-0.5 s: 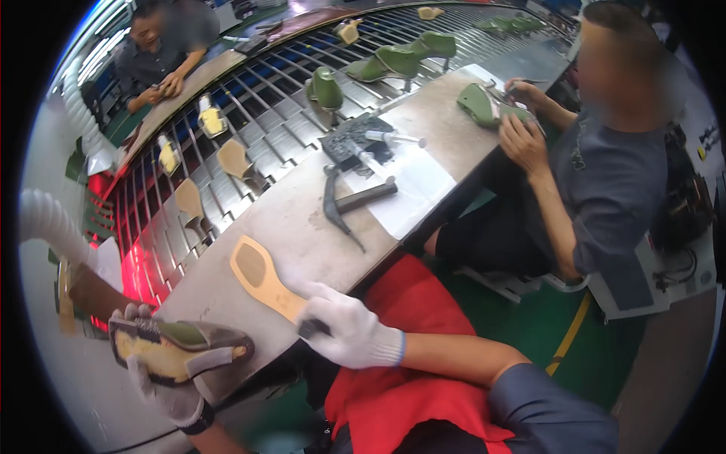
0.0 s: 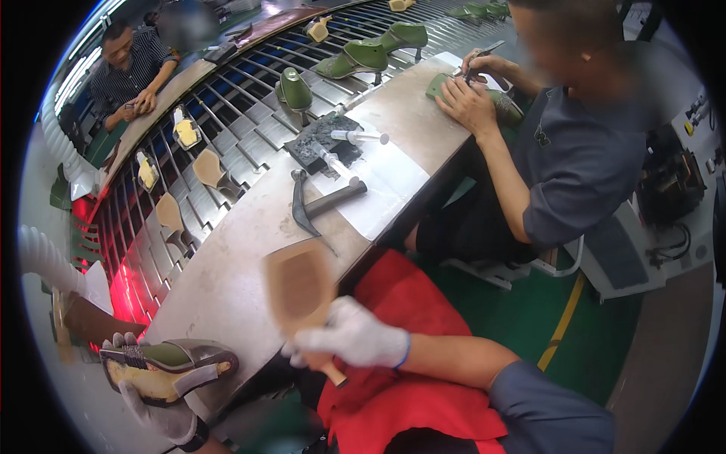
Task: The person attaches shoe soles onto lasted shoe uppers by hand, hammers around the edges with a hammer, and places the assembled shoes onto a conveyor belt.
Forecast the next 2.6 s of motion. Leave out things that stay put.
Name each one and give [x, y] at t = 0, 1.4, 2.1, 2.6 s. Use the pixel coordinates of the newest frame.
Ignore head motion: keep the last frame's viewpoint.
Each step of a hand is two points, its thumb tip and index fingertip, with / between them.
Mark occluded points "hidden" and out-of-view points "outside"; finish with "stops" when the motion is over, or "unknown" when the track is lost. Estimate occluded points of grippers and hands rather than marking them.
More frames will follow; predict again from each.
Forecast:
green lasted shoe upper: [168, 370] [173, 367] [168, 374] [148, 348]
tan shoe sole with heel: [304, 304] [218, 386] [211, 387] [221, 364]
left hand: [120, 377]/[109, 336] [227, 419]/[166, 323] [195, 414]/[165, 329] [135, 379]/[154, 302]
right hand: [304, 329]/[295, 331] [231, 390]/[237, 394] [232, 396]/[235, 393] [213, 374]/[214, 363]

